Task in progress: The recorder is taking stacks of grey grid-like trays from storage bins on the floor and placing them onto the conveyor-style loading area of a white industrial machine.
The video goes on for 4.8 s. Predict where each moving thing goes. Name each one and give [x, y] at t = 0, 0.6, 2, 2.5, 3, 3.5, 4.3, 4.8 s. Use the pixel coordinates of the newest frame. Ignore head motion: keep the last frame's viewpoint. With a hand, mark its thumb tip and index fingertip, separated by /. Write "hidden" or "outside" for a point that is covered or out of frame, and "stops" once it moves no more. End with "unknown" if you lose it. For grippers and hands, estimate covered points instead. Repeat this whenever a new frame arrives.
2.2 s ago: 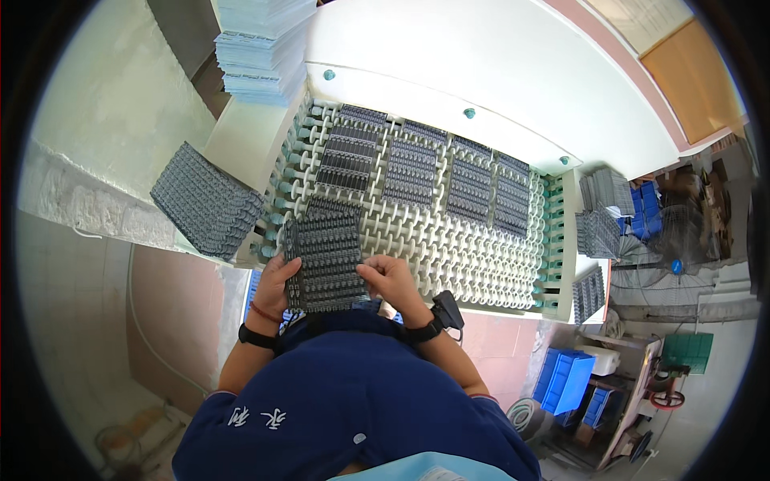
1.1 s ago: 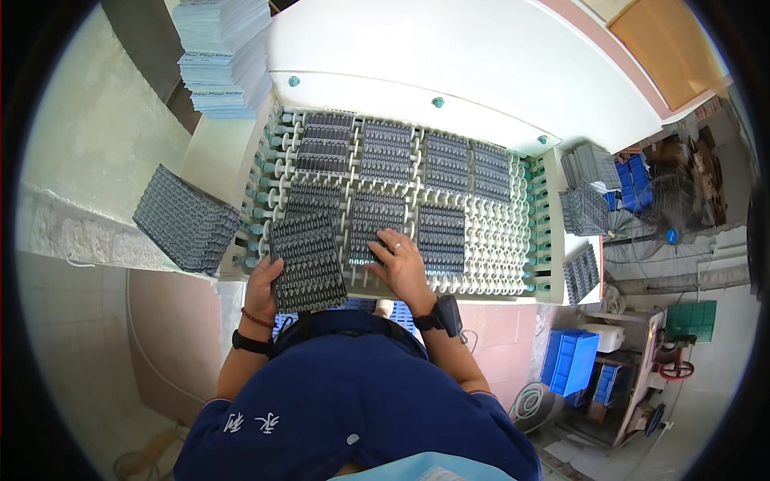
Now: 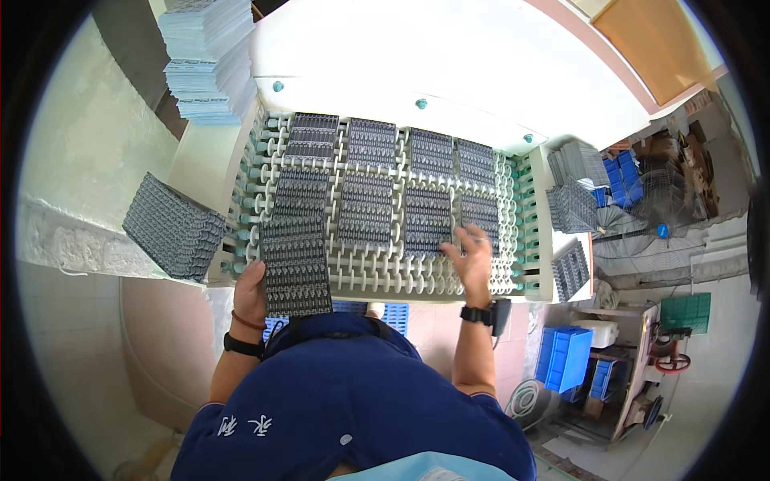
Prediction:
grey grid tray: [479, 222] [482, 196] stops
grey grid tray: hidden hidden [356, 254] [359, 242] [361, 230] [366, 206] stops
grey grid tray: hidden hidden [415, 256] [420, 250] [430, 221] stops
grey grid tray: hidden hidden [475, 261] [496, 240] stops
left hand: [263, 265]/[280, 255] [284, 264]/[295, 258] [322, 283]/[315, 242] [353, 288]/[359, 260] [346, 276]/[351, 247] [346, 290]/[346, 260] [315, 296]/[315, 267] [325, 291]/[332, 266]
right hand: [447, 248]/[462, 233] [347, 281]/[346, 282] [498, 278]/[501, 277] [408, 292]/[423, 269] [448, 279]/[467, 265] [555, 285]/[567, 284] [521, 243]/[537, 239] [552, 270]/[580, 288]

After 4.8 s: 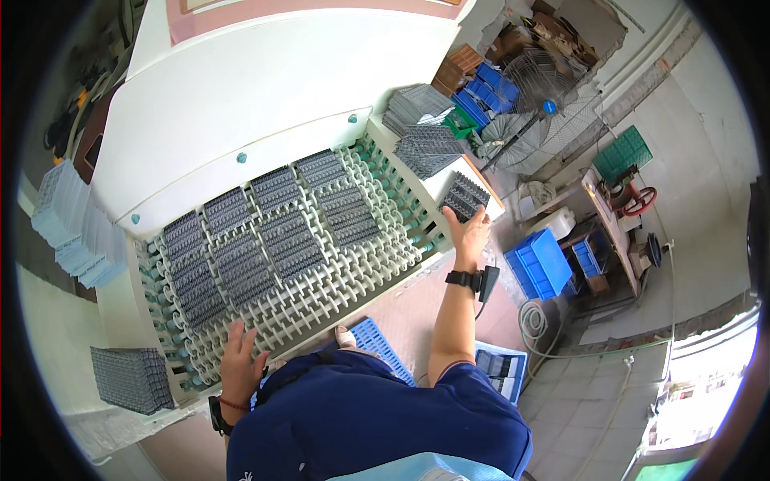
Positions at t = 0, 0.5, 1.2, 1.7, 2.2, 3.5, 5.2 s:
grey grid tray stack: hidden hidden [481, 421] [481, 421] [481, 421] [481, 421] [507, 413]
left hand: [264, 359]/[253, 336] [285, 348]/[279, 325] [371, 318]/[378, 299] [411, 323]/[419, 309] [491, 330]/[496, 321] [495, 393]/[495, 387] [480, 401]/[477, 394]
right hand: [446, 215]/[486, 211] [470, 238]/[489, 236] [431, 376]/[430, 382] [428, 423]/[424, 428] [459, 440]/[454, 442] [486, 440]/[486, 441] [496, 422]/[496, 423]

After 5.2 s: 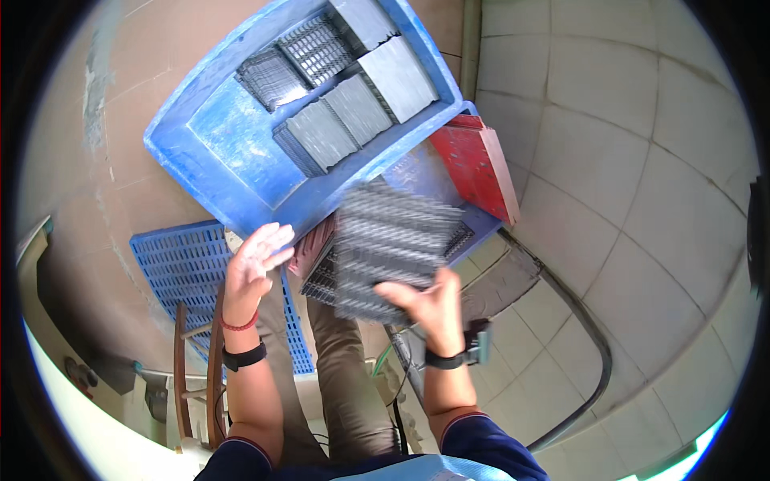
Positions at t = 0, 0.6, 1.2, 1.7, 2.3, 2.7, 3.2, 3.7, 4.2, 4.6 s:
grey grid tray stack: [391, 253] [245, 261] [236, 257] [240, 222] [222, 243] [220, 239] [223, 236] [219, 238] [217, 239] [222, 245]
grey grid tray stack: [458, 240] [439, 233] [444, 237] [263, 253] hidden hidden hidden hidden hidden hidden
grey grid tray stack: [381, 204] [381, 204] [381, 204] [381, 204] [389, 212] [399, 206] [360, 275] [354, 275] [354, 276] [364, 286]
grey grid tray stack: [321, 274] [321, 274] [321, 274] [321, 274] [321, 274] [321, 274] [321, 282] [316, 285] [315, 285] [330, 291]
left hand: [278, 271]/[272, 229] [228, 282]/[222, 240] [228, 277]/[215, 239] [235, 274]/[231, 228] [211, 269]/[200, 233] [211, 266]/[199, 231] stops
right hand: [387, 280]/[404, 252] [451, 231]/[469, 217] [446, 243]/[457, 229] [287, 276]/[304, 233] [380, 192]/[398, 207] [408, 208]/[409, 206] [352, 288]/[382, 278] [346, 287]/[365, 269] [352, 289]/[366, 271] [361, 305]/[377, 283]

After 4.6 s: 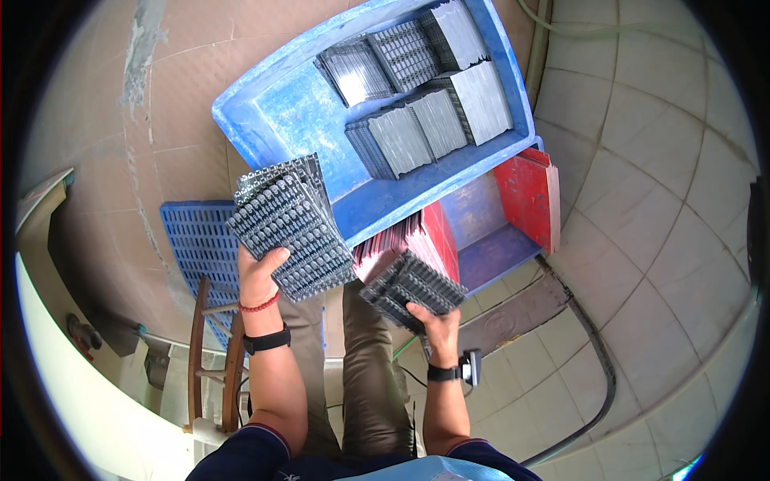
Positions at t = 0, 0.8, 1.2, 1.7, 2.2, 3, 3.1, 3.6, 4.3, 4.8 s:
grey grid tray stack: [291, 238] [305, 252] [307, 423] outside hidden hidden hidden hidden hidden hidden
grey grid tray stack: [414, 292] [434, 298] [404, 365] hidden hidden hidden hidden hidden hidden hidden
grey grid tray stack: [397, 297] [430, 313] hidden hidden hidden hidden hidden hidden hidden hidden
right hand: [412, 311]/[428, 291] [431, 314]/[453, 298] [407, 366]/[403, 338] unknown

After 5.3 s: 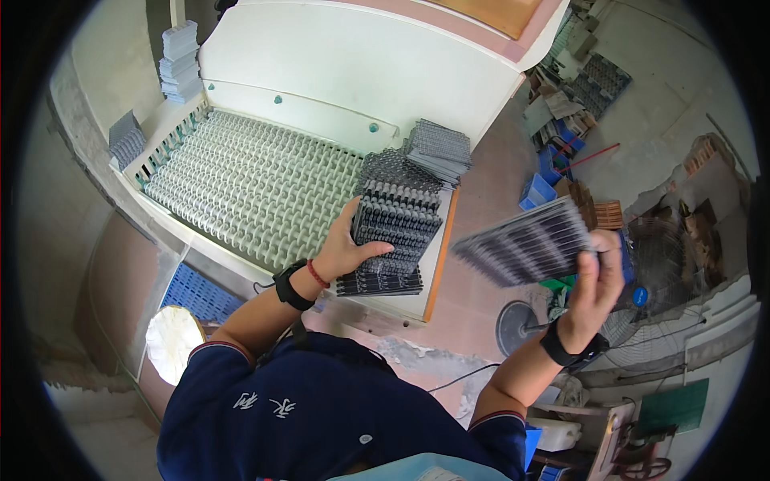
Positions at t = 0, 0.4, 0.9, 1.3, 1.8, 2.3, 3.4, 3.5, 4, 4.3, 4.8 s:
dark striped tray stack: [379, 283] [379, 283] [379, 283] [379, 283] [379, 283] [379, 283] [369, 292] [422, 295] [407, 274] stops
grey grid tray stack: [396, 225] [394, 214] [397, 245] [395, 242] [395, 237] [391, 230] [319, 196] [329, 201] [388, 237] [387, 235] [396, 247]
dark striped tray: [525, 244] [386, 253] hidden hidden hidden hidden hidden hidden hidden hidden hidden
dark striped tray: hidden hidden hidden [399, 210] [468, 273] hidden hidden hidden hidden hidden hidden
left hand: [391, 252]/[377, 202] [372, 281]/[376, 205] [387, 288]/[378, 217] [387, 285]/[375, 215] [382, 278]/[375, 211] [382, 267]/[374, 212] [310, 225]/[309, 191] [329, 237]/[322, 197] [372, 297]/[350, 226] [359, 328]/[355, 223] [380, 306]/[364, 232]
right hand: [582, 254]/[587, 248] [412, 252]/[418, 230] [442, 220]/[444, 208] [433, 221]/[439, 214] [525, 263]/[526, 259] [451, 242]/[469, 227] [383, 332]/[371, 262] [410, 340]/[431, 259] [351, 307]/[455, 259] [358, 301]/[448, 257] [406, 290]/[434, 236]

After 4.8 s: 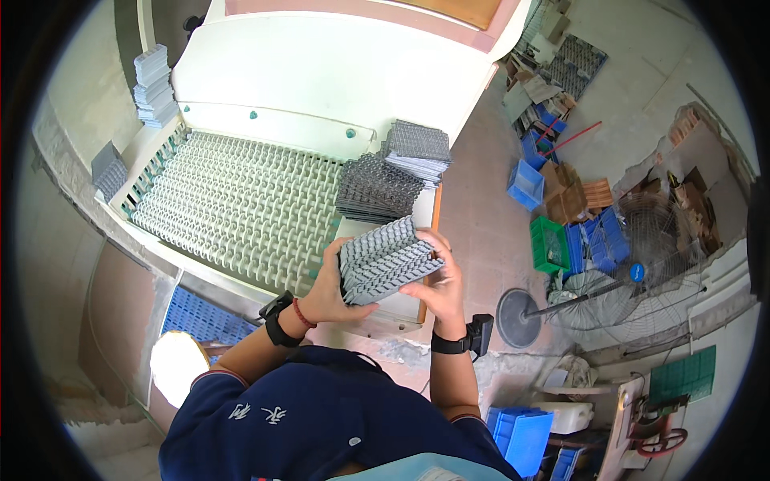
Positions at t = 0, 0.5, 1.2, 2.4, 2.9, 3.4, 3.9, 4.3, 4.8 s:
dark striped tray stack: [395, 277] [388, 289] [463, 328] [148, 332] [149, 290] [85, 253] [134, 175] [138, 176] [110, 194]
grey grid tray stack: [383, 253] [363, 231] [369, 275] [385, 279] stops
left hand: [374, 313]/[349, 241] [333, 263]/[336, 224] [359, 267]/[365, 255] [195, 370]/[206, 331] [181, 333]/[196, 321] [74, 287]/[85, 273] [135, 212]/[155, 206] [153, 216]/[170, 216] [137, 227]/[151, 225]
right hand: [397, 295]/[420, 238] [393, 294]/[421, 239] [493, 309]/[488, 292] [265, 331]/[261, 308] [192, 296]/[192, 300] [259, 282]/[257, 286] [243, 272]/[241, 275] [176, 231]/[181, 234] [215, 210]/[216, 216]

